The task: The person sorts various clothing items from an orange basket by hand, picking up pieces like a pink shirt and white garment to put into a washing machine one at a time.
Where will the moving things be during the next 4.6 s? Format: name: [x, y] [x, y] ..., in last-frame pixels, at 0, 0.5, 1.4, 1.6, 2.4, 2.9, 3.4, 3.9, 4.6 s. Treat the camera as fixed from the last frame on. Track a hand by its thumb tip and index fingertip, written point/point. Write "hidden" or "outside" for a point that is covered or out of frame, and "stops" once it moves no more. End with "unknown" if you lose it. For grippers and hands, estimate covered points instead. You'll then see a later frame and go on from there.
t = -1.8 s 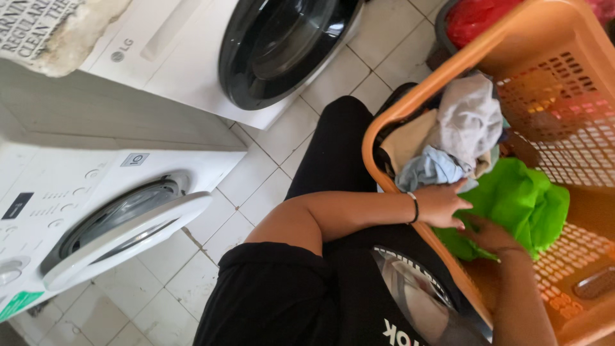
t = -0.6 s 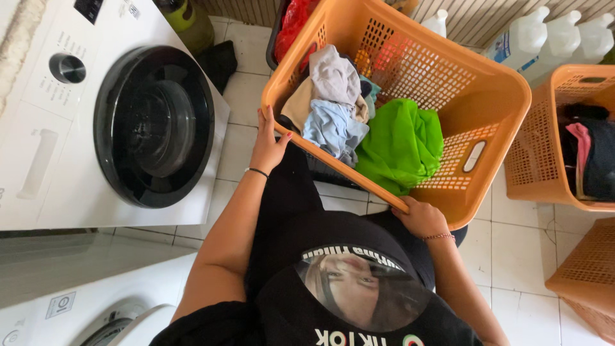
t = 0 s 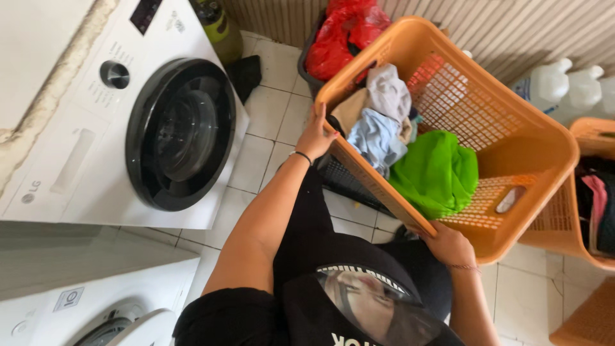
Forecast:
orange laundry basket: [447, 139] [451, 147] [443, 135] [450, 144] [426, 147] [429, 129] [439, 120] [422, 117] [424, 128]
round black washing machine door: [181, 135] [181, 121] [229, 139] [239, 139] [253, 169] [256, 207] [252, 220] [234, 247] [184, 256]
black plastic stool: hidden hidden hidden hidden [325, 304] [325, 304] [325, 304] [325, 304] [313, 329]
left hand: [338, 132]/[320, 99] [213, 85]/[184, 55] [261, 110]/[235, 116] [265, 124]/[239, 131] [288, 182]/[261, 172] [300, 225]/[271, 209] [300, 247]/[272, 226] [262, 253]/[231, 234] [323, 302]/[305, 277]
right hand: [419, 231]/[428, 227] [427, 245]/[436, 236] [425, 246]/[431, 235] [428, 268]/[431, 248] [426, 266]/[416, 235] [441, 261]/[429, 234] [438, 253]/[426, 226] [431, 247]/[419, 221] [433, 251]/[421, 225]

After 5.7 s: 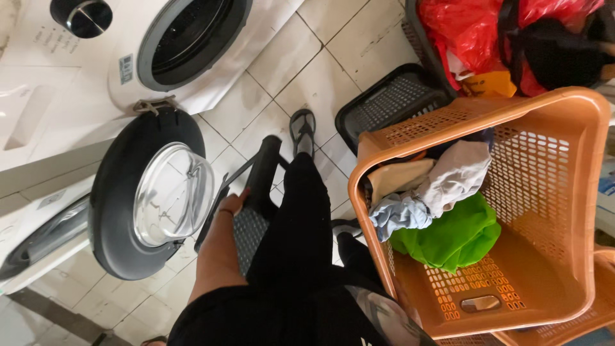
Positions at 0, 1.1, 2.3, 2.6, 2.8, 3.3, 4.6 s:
orange laundry basket: [480, 211] [473, 287] [440, 308] [444, 318] [442, 319] [442, 305] [445, 330]
pink shirt with yellow trim: hidden hidden hidden hidden [369, 250] [369, 250] [377, 201]
bunch of grey, light blue and beige clothes: [428, 187] [428, 187] [389, 284] [414, 250] [453, 295] outside outside
left hand: [256, 184]/[242, 200] [419, 162]/[441, 132] [346, 192]/[366, 160] [345, 197]/[368, 168] [344, 195]/[369, 167] [350, 194]/[374, 165] [384, 217]/[393, 206]
right hand: [375, 302]/[389, 279] [387, 276]/[397, 267] [351, 261]/[360, 247] [352, 210]/[369, 193] [419, 242]/[431, 238] [349, 295]/[365, 277] [365, 204]/[378, 191]

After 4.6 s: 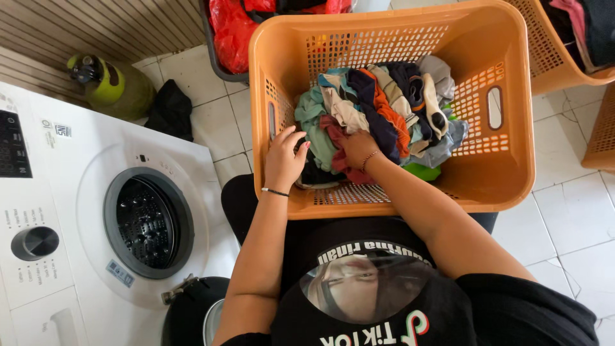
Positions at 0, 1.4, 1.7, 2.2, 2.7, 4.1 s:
pink shirt with yellow trim: [342, 149] [346, 151] [369, 152] [360, 137] [347, 128] [358, 130]
left hand: [308, 142]/[303, 132] [310, 150]/[303, 128] [310, 152]/[312, 135] [271, 122]/[277, 115] [258, 94]/[263, 72] [332, 129]/[331, 131]
right hand: [344, 160]/[339, 146] [362, 132]/[357, 130] [431, 117]/[429, 114] [426, 105]/[429, 84] [424, 113]/[418, 109] [383, 155]/[387, 134]

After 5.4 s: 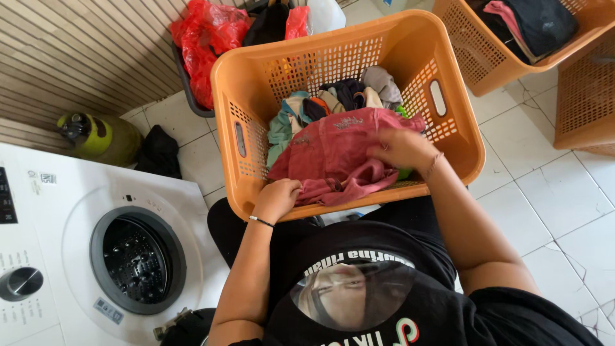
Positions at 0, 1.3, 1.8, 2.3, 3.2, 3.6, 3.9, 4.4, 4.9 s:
pink shirt with yellow trim: [338, 154] [335, 135] [335, 133] [334, 135] [330, 153] [306, 161] [300, 162] [312, 154] [317, 143]
left hand: [297, 190]/[299, 190] [317, 169]/[318, 150] [314, 163]/[312, 156] [312, 157]/[309, 147] [315, 140]/[317, 134] [291, 117]/[294, 107] [275, 118]/[281, 105] [281, 102]/[283, 95] [321, 180]/[282, 112]
right hand: [375, 156]/[373, 141] [412, 126]/[402, 121] [347, 152]/[357, 150] [351, 144]/[351, 141] [362, 129]/[358, 124] [344, 157]/[344, 113] [353, 147]/[347, 135] [345, 136]/[341, 107] [347, 117]/[345, 104]

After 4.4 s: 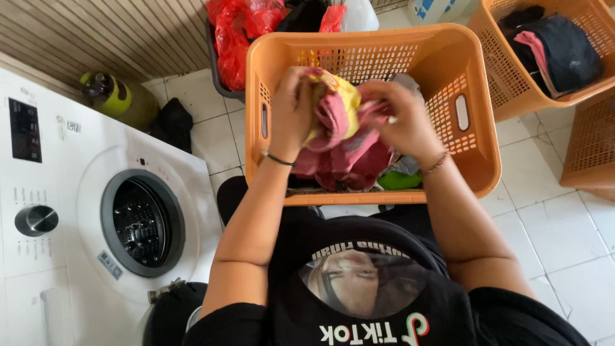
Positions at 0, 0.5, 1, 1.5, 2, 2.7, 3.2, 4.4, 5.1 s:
pink shirt with yellow trim: [344, 130] [353, 121] [312, 116] [259, 136] [185, 183] hidden hidden [139, 222] [139, 222]
cream shorts with dark stitching: [353, 88] [353, 88] [353, 88] [353, 88] [353, 88] [353, 88] [353, 88] [368, 108] [388, 95]
left hand: [306, 85]/[310, 78] [335, 168]/[305, 96] [298, 127]/[285, 109] [315, 171]/[267, 130] [208, 202]/[191, 200] [191, 216]/[190, 224] [201, 154]/[196, 142] [323, 120]/[310, 103] [325, 124]/[316, 108]
right hand: [366, 125]/[365, 96] [370, 107]/[370, 94] [389, 90]/[400, 61] [318, 137]/[317, 120] [284, 177]/[268, 155] [321, 186]/[309, 176] [373, 212]/[360, 191] [381, 147]/[389, 130] [413, 91]/[412, 84]

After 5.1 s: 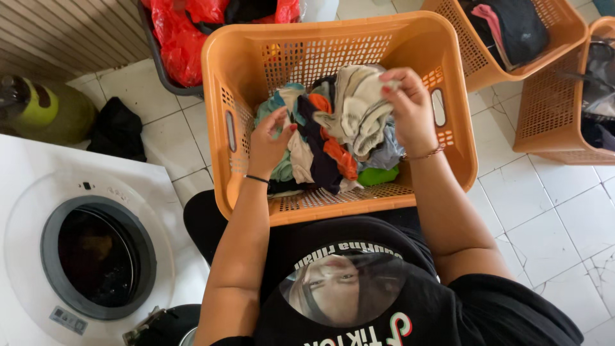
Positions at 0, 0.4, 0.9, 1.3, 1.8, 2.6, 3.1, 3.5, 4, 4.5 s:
cream shorts with dark stitching: [359, 109] [353, 127] [321, 138] [348, 77] [328, 157] [324, 134] [313, 133] [340, 106] [331, 142] [330, 146]
left hand: [295, 126]/[285, 108] [342, 148]/[330, 114] [291, 113]/[293, 114] [273, 110]/[277, 110] [321, 147]/[308, 111] [265, 120]/[255, 102] [274, 107]/[271, 93] [296, 151]/[296, 142] [300, 180]/[285, 189] [296, 175]/[282, 161]
right hand: [382, 92]/[382, 85] [370, 99]/[363, 95] [347, 133]/[346, 116] [373, 116]/[373, 100] [343, 125]/[343, 115] [356, 126]/[353, 127] [360, 139]/[365, 129] [417, 145]/[399, 133] [366, 137]/[370, 128] [350, 126]/[353, 121]

